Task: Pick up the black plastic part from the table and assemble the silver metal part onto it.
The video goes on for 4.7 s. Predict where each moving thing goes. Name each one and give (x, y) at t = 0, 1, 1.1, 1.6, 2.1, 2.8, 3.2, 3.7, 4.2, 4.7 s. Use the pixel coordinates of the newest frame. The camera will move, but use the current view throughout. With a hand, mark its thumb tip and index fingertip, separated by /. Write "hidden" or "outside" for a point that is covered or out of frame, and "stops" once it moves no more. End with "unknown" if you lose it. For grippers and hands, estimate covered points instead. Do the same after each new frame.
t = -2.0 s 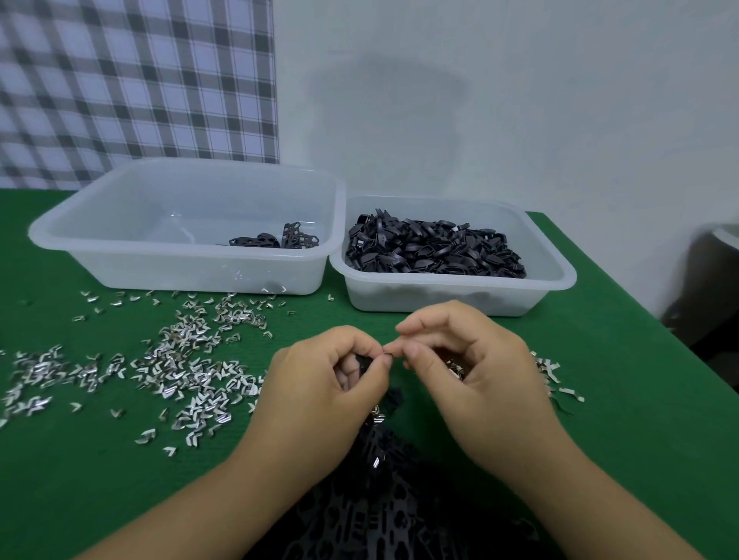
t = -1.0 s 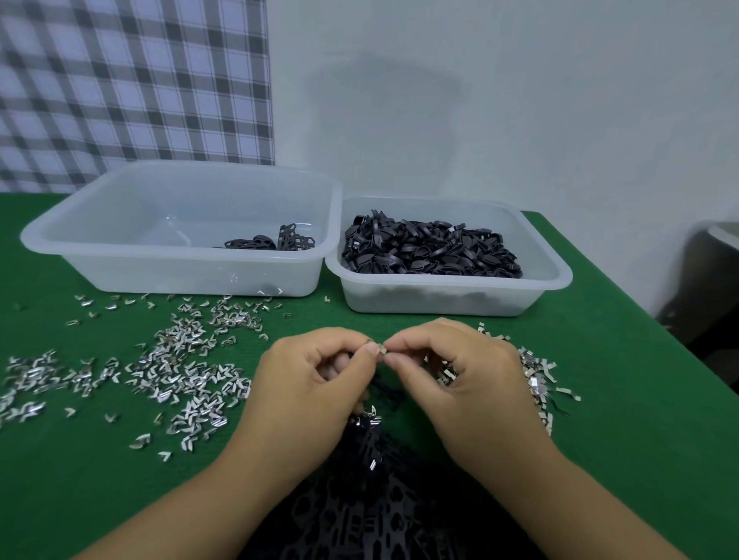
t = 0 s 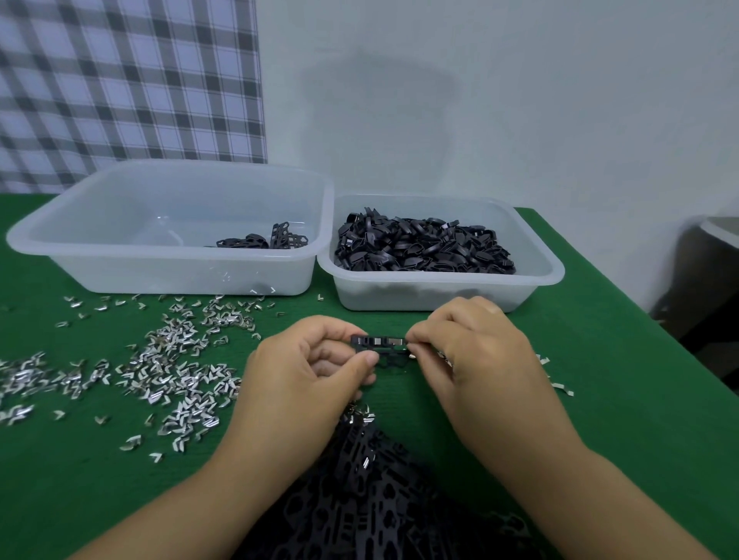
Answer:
black perforated plastic plate: (381, 349) (383, 352) (381, 352) (326, 308) (335, 310) (358, 331) (366, 338) (374, 350) stops
flat silver metal clip: (395, 342) (385, 348) (384, 349) (329, 298) (340, 300) (365, 322) hidden hidden hidden hidden
left hand: (376, 357)/(369, 344) (369, 360)/(384, 336) (370, 360)/(384, 336) (309, 311)/(308, 300) (319, 310)/(318, 300) (342, 329)/(343, 313) (354, 339)/(353, 325) (369, 351)/(362, 338) (367, 351)/(364, 342) (375, 359)/(373, 349)
right hand: (415, 343)/(414, 347) (399, 349)/(399, 358) (396, 348)/(395, 358) (374, 361)/(358, 351) (345, 406)/(332, 396) (378, 387)/(363, 377) (378, 378)/(371, 370) (381, 355)/(387, 354) (383, 350)/(379, 344) (388, 347)/(386, 344)

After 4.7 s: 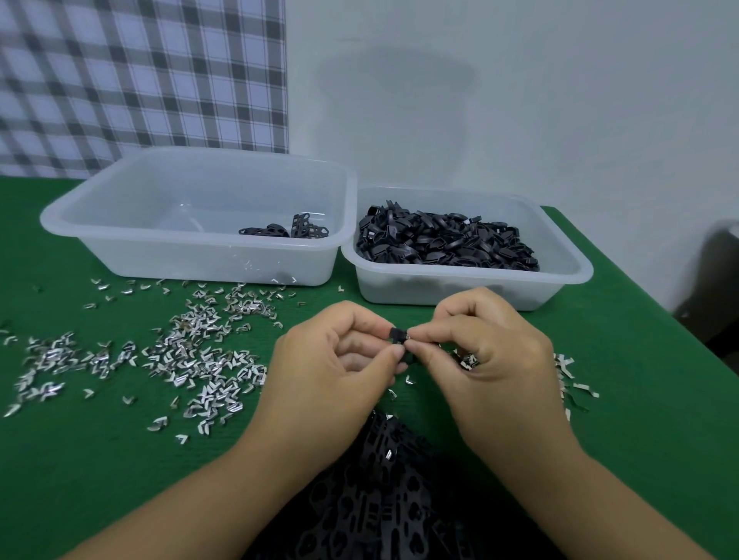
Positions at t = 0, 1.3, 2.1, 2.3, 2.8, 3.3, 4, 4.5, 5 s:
black perforated plastic plate: (400, 342) (376, 321) (388, 327) (399, 334) (404, 339) (405, 342) (402, 340) (403, 343) (397, 336)
small bent silver metal clip: (409, 380) (409, 380) (420, 346) (426, 333) (423, 331) (418, 335) (406, 339) hidden hidden
left hand: (400, 352)/(399, 341) (354, 321)/(365, 300) (368, 326)/(374, 305) (379, 335)/(388, 313) (388, 341)/(397, 328) (393, 345)/(405, 333) (399, 349)/(404, 344) (386, 339)/(387, 339) (376, 331)/(378, 334)
right hand: (413, 340)/(412, 337) (415, 368)/(402, 359) (415, 354)/(416, 345) (418, 342)/(423, 337) (425, 332)/(425, 328) (423, 336)/(427, 334) (406, 348)/(396, 321) (433, 253)/(430, 244) (424, 244)/(415, 236)

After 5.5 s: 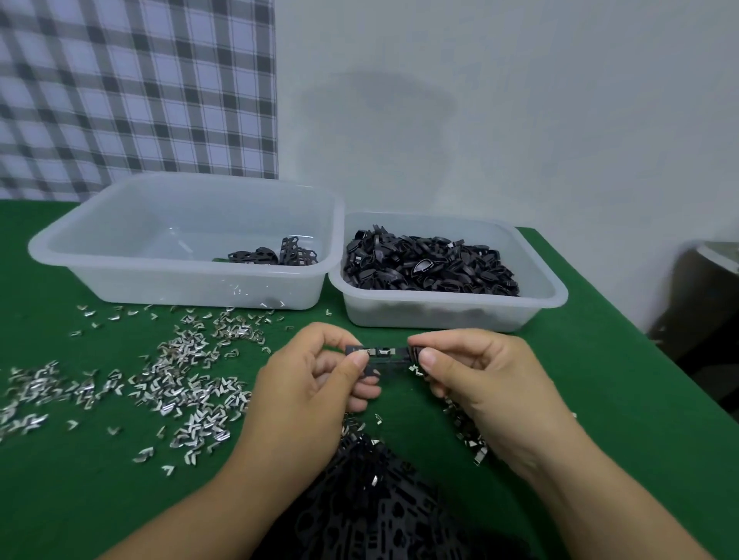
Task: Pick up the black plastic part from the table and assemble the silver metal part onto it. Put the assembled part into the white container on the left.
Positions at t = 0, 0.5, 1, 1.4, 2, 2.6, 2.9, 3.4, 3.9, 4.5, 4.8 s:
black perforated plastic plate: (381, 358) (380, 361) (381, 363) (383, 362) (376, 358) (380, 360) (380, 363) (384, 359) (307, 197) (292, 252) (292, 252)
small black plastic lever: (416, 356) (414, 361) (409, 362) (413, 364) (419, 364) (412, 362) (407, 363) (412, 357) (328, 184) hidden hidden
left hand: (360, 355)/(366, 356) (362, 355)/(365, 356) (363, 356)/(366, 358) (367, 355)/(375, 353) (358, 351)/(368, 351) (363, 353)/(367, 355) (363, 354)/(367, 355) (366, 354)/(376, 353) (345, 353)/(372, 349) (366, 365)/(383, 370) (354, 449)/(412, 436)
right hand: (412, 359)/(404, 345) (418, 368)/(402, 347) (405, 366)/(403, 357) (409, 374)/(402, 354) (422, 371)/(407, 355) (415, 371)/(404, 347) (403, 368)/(403, 360) (412, 357)/(399, 358) (325, 179)/(323, 172) (404, 390)/(389, 385) (405, 455)/(389, 452)

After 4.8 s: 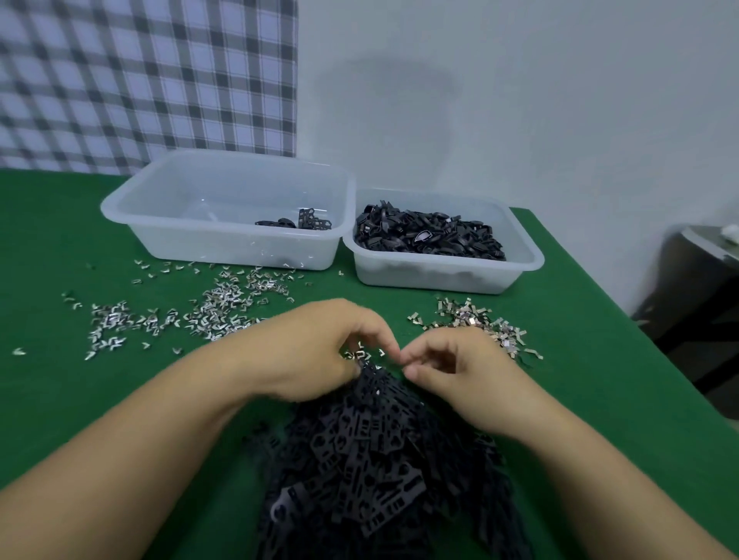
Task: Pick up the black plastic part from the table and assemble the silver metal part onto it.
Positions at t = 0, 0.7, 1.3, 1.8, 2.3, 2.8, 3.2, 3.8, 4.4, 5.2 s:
black perforated plastic plate: hidden (392, 328) (421, 292) (376, 290) (378, 295) (378, 297) (398, 320) (399, 328) (399, 311) (399, 311)
flat silver metal clip: hidden hidden hidden (413, 318) (413, 318) (411, 310) (410, 303) (407, 304) stops
left hand: (362, 364)/(406, 355) (395, 298)/(400, 316) (419, 286)/(414, 305) (363, 282)/(373, 280) (366, 286)/(374, 287) (366, 288)/(374, 287) (394, 310)/(403, 306) (396, 310)/(404, 317) (397, 317)/(395, 313) (397, 316)/(398, 313)
right hand: (401, 373)/(389, 369) (416, 323)/(406, 320) (433, 278)/(424, 259) (434, 308)/(423, 306) (413, 307)/(402, 301) (406, 308)/(409, 313) (415, 298)/(411, 303) (415, 306)/(413, 303) stops

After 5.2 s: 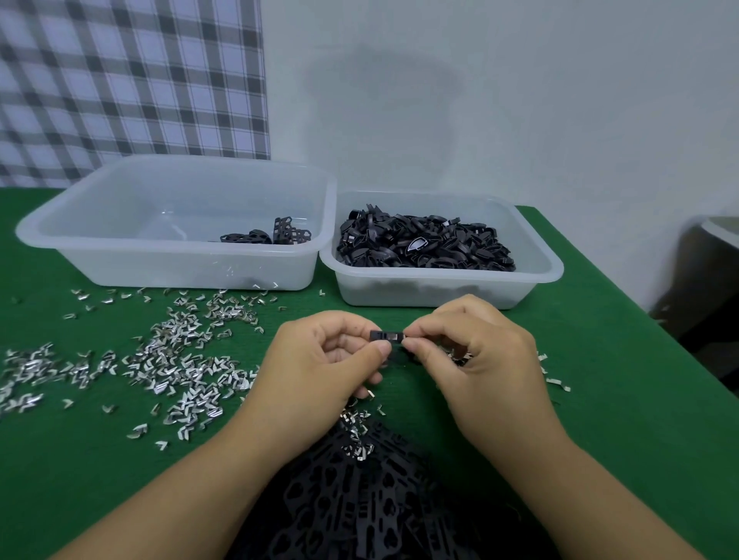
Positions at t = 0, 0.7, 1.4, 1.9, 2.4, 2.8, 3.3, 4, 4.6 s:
black perforated plastic plate: (390, 344) (391, 342) (373, 322) (365, 324) (377, 344) (375, 346) (375, 359) (383, 336) (382, 338)
flat silver metal clip: (394, 336) (396, 337) (369, 317) (362, 319) hidden hidden hidden (380, 328) (379, 330)
flat silver metal clip: hidden hidden hidden (416, 321) (387, 328) (382, 331) (382, 338) (397, 329) (396, 330)
left hand: (388, 349)/(388, 347) (384, 357)/(395, 345) (358, 332)/(362, 320) (355, 333)/(374, 304) (372, 346)/(401, 328) (379, 335)/(383, 336) (379, 342)/(390, 349) (370, 336)/(380, 325) (374, 338)/(385, 327)
right hand: (405, 340)/(404, 338) (397, 339)/(397, 342) (407, 343)/(400, 335) (424, 318)/(419, 330) (390, 343)/(385, 332) (390, 339)/(379, 334) (389, 342)/(380, 335) (410, 331)/(408, 324) (403, 332)/(400, 328)

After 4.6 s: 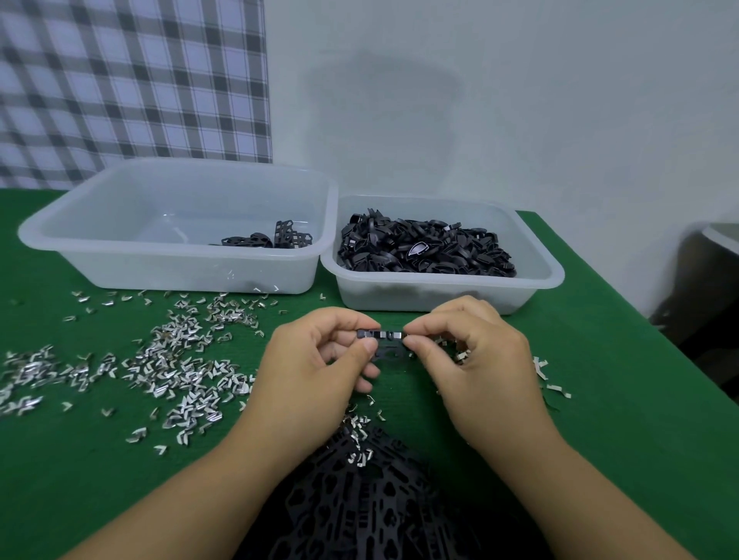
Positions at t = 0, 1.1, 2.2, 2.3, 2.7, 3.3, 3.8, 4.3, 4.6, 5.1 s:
black perforated plastic plate: (382, 343) (359, 322) (383, 341) (384, 342) stops
flat silver metal clip: (380, 335) (351, 317) hidden hidden hidden hidden hidden hidden hidden hidden
flat silver metal clip: (396, 335) (369, 314) hidden hidden hidden hidden hidden hidden hidden hidden
small bent silver metal clip: (381, 416) (378, 415) (391, 333) (389, 332) (389, 334) (385, 336) (386, 340) (396, 335) (393, 337) (389, 339)
left hand: (374, 343)/(385, 332) (343, 326)/(353, 310) (380, 346)/(377, 339) (383, 350)/(381, 343) (386, 354)/(387, 346) (387, 354)/(388, 348) (383, 352)/(394, 348) (377, 346)/(380, 344) (379, 346)/(380, 344) (385, 351)/(389, 347)
right hand: (404, 338)/(401, 333) (370, 417)/(382, 415) (399, 334)/(394, 336) (397, 333)/(392, 335) (396, 333)/(392, 333) (395, 338)/(395, 340) (395, 343)/(390, 336) (403, 336)/(400, 335) stops

